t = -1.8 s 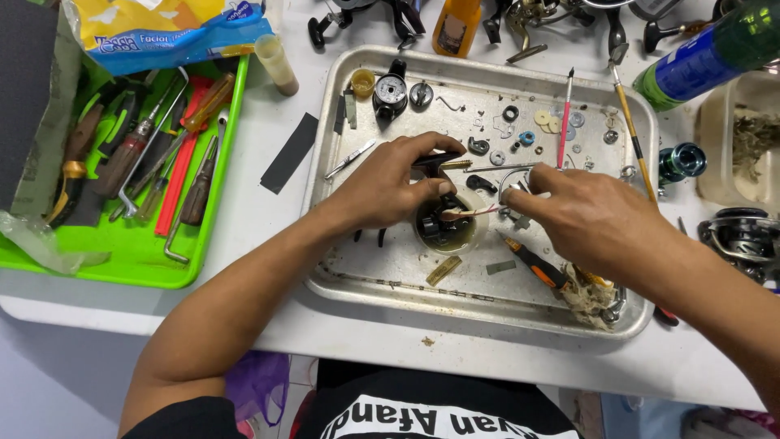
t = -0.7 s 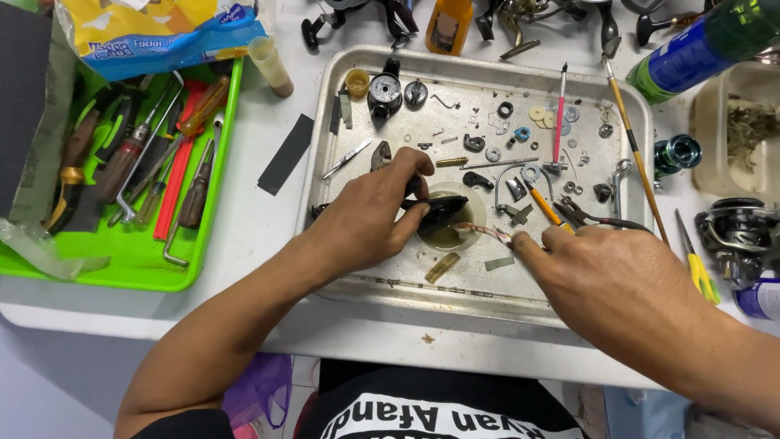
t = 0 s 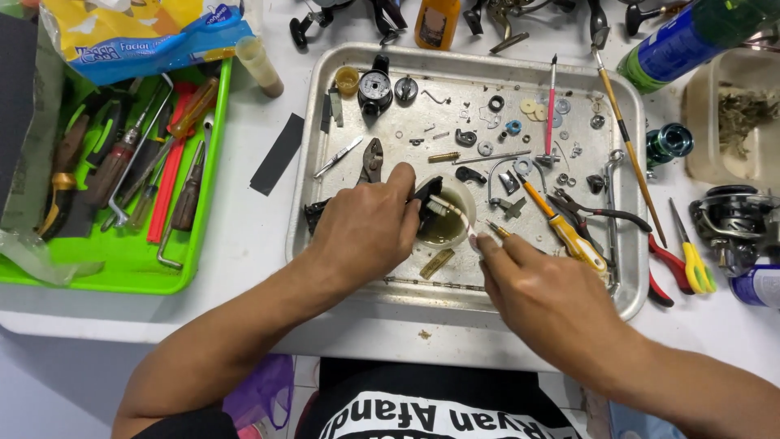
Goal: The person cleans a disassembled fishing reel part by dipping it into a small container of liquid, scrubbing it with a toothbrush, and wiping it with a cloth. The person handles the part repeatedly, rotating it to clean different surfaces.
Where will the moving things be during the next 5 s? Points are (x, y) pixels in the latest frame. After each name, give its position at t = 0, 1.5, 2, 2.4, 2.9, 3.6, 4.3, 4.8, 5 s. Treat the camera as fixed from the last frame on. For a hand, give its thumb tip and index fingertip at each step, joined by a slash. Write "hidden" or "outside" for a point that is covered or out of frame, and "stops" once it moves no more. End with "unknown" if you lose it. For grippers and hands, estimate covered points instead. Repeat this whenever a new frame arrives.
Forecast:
black fishing reel body: (425, 198) (429, 195) (432, 191) (432, 187) stops
pink and white toothbrush: (472, 233) (491, 213) (498, 199) (491, 208) (496, 203) (492, 201) (491, 196) (493, 196) (501, 197)
left hand: (414, 203)/(400, 199) (406, 184)/(385, 188) (410, 184)/(389, 187) stops
right hand: (486, 270)/(479, 234) (517, 235)/(498, 216) (534, 218)/(507, 200) (524, 230)/(498, 206) (534, 219)/(506, 202) (527, 210)/(501, 198) (529, 216)/(502, 192) (533, 217)/(504, 195) (536, 211)/(512, 196)

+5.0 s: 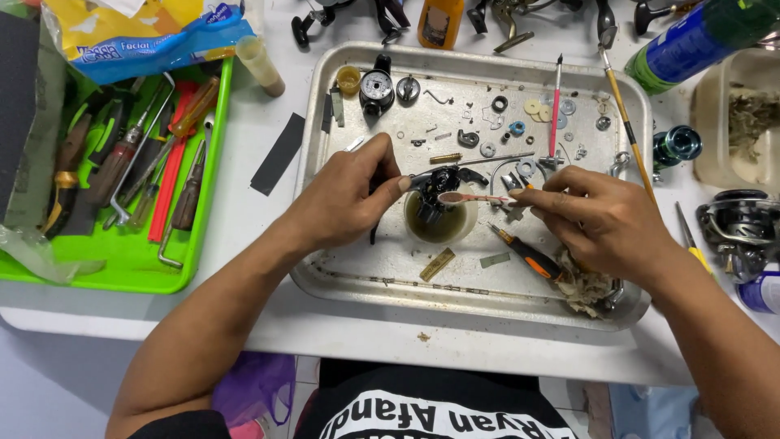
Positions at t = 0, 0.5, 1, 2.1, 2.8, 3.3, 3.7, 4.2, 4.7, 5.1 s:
black fishing reel body: (433, 187) (431, 178) (430, 168) (433, 191) (440, 195) (433, 206) (437, 191) (440, 184) stops
pink and white toothbrush: (502, 200) (504, 203) (500, 202) (506, 220) (505, 210) (501, 186) (508, 179) (496, 194) (504, 199) (493, 201)
left hand: (410, 184)/(389, 184) (397, 166)/(376, 170) (396, 162)/(374, 167) (408, 187)/(390, 187) (411, 188)/(392, 187) (419, 200)/(400, 196) (411, 184)/(393, 185) (408, 176)/(395, 181) stops
right hand: (538, 214)/(514, 199) (542, 216)/(516, 197) (532, 223)/(514, 200) (540, 229)/(521, 219) (537, 206)/(522, 194) (534, 175)/(516, 167) (527, 182)/(522, 166) (515, 204)/(507, 191) (522, 204)/(515, 192) (511, 208)/(502, 198)

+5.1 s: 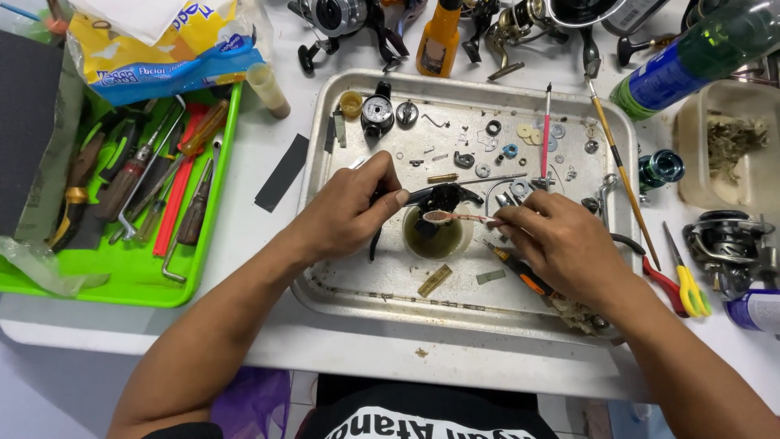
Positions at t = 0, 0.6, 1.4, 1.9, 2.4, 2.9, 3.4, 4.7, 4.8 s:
black fishing reel body: (436, 202) (429, 205) (428, 204) (427, 202) (430, 196) (428, 199) (434, 195) (429, 231) (431, 228)
pink and white toothbrush: (487, 219) (503, 199) (494, 206) (493, 207) (484, 215) (494, 211) (488, 216) (502, 214) (503, 210)
left hand: (404, 192)/(395, 196) (401, 194)/(383, 198) (400, 193)/(382, 196) (398, 191)/(381, 193) (401, 188)/(388, 194) (402, 193)/(384, 199) (400, 185)/(382, 191) (413, 227)/(416, 197) (416, 224)/(419, 186)
right hand: (505, 226)/(496, 217) (513, 214)/(516, 195) (509, 213)/(508, 196) (512, 214)/(508, 197) (503, 226)/(496, 213) (512, 224)/(509, 209) (505, 229)/(500, 212) (515, 242)/(515, 221) (507, 238)/(507, 222)

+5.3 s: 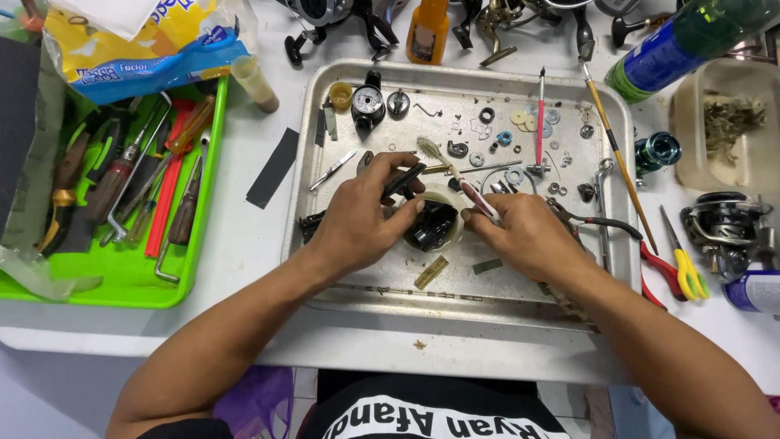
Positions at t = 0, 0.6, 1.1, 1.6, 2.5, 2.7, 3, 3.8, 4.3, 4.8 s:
pink and white toothbrush: (467, 189) (476, 215) (518, 229) (499, 201) (476, 204) (471, 199) (487, 197) (473, 199) (501, 197) (514, 214)
left hand: (421, 205)/(417, 165) (434, 234)/(436, 208) (434, 225)/(431, 201) (437, 218)/(443, 187) (439, 209)/(451, 180) (438, 211)/(450, 179) (438, 211)/(450, 179) (437, 208)/(447, 190) (431, 205)/(446, 146) (429, 209)/(434, 167)
right hand: (472, 224)/(476, 238) (483, 246)/(485, 244) (549, 257)/(549, 237) (536, 198)/(519, 178) (514, 194)/(481, 177) (512, 183)/(486, 174) (524, 180)/(501, 177) (510, 185)/(476, 177) (539, 184)/(526, 175) (557, 236)/(537, 196)

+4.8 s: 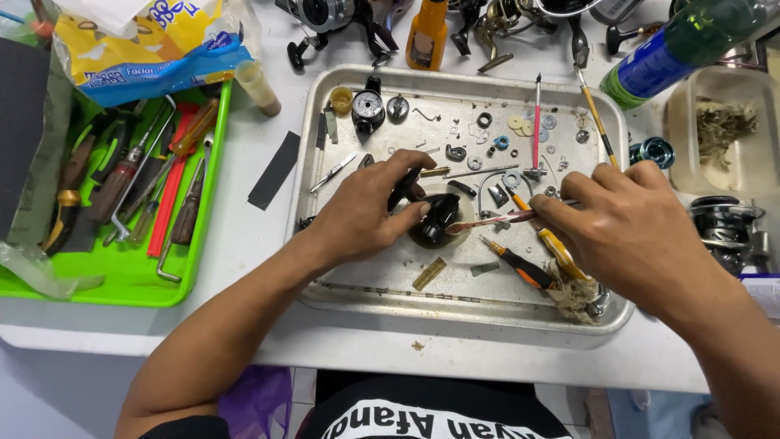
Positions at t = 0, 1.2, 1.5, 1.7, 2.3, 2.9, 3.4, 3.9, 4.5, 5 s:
black fishing reel body: (433, 213) (434, 222) (442, 218) (442, 214) (434, 207) (432, 202) (432, 204) (441, 200) (449, 201) (454, 209)
pink and white toothbrush: (512, 217) (510, 229) (511, 227) (500, 221) (523, 224) (514, 228) (514, 215) (507, 240) (501, 244) (508, 250)
left hand: (428, 212)/(433, 170) (414, 227)/(454, 195) (441, 209)/(463, 171) (444, 200)/(455, 157) (432, 183)/(433, 149) (431, 182)/(429, 149) (433, 184)/(431, 151) (434, 190)/(431, 159) (441, 205)/(447, 180) (458, 220)/(470, 208)
right hand: (554, 239)/(534, 200) (538, 248)/(535, 229) (531, 239)/(543, 232) (540, 231)/(525, 214) (551, 237)/(558, 228) (536, 247)/(537, 233) (555, 211)/(540, 203) (525, 264)/(520, 261) (518, 272)/(520, 259) (520, 259)/(514, 277)

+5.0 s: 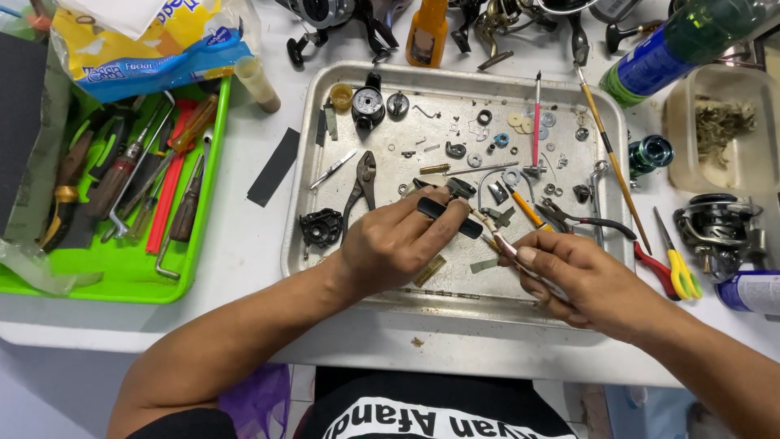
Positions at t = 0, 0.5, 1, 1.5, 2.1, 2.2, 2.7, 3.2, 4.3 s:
black fishing reel body: (451, 205) (450, 203) (448, 201) (449, 203) (441, 195) (442, 197) (433, 207) (447, 201) (427, 194)
pink and white toothbrush: (505, 246) (514, 221) (510, 209) (506, 237) (507, 224) (514, 218) (508, 214) (510, 234) (478, 223)
left hand: (455, 216)/(467, 204) (447, 206)/(448, 177) (445, 204)/(450, 172) (452, 214)/(455, 186) (434, 195)/(438, 169) (439, 196)/(439, 169) (434, 194)/(435, 160) (453, 215)/(455, 187) (416, 174)/(406, 141)
right hand: (517, 255)/(511, 273) (551, 225)/(539, 220) (543, 191)/(545, 201) (522, 253)/(514, 247) (529, 243)/(525, 225) (536, 225)/(536, 213) (532, 195)/(540, 199) (528, 238)/(517, 268) (489, 244)/(490, 216)

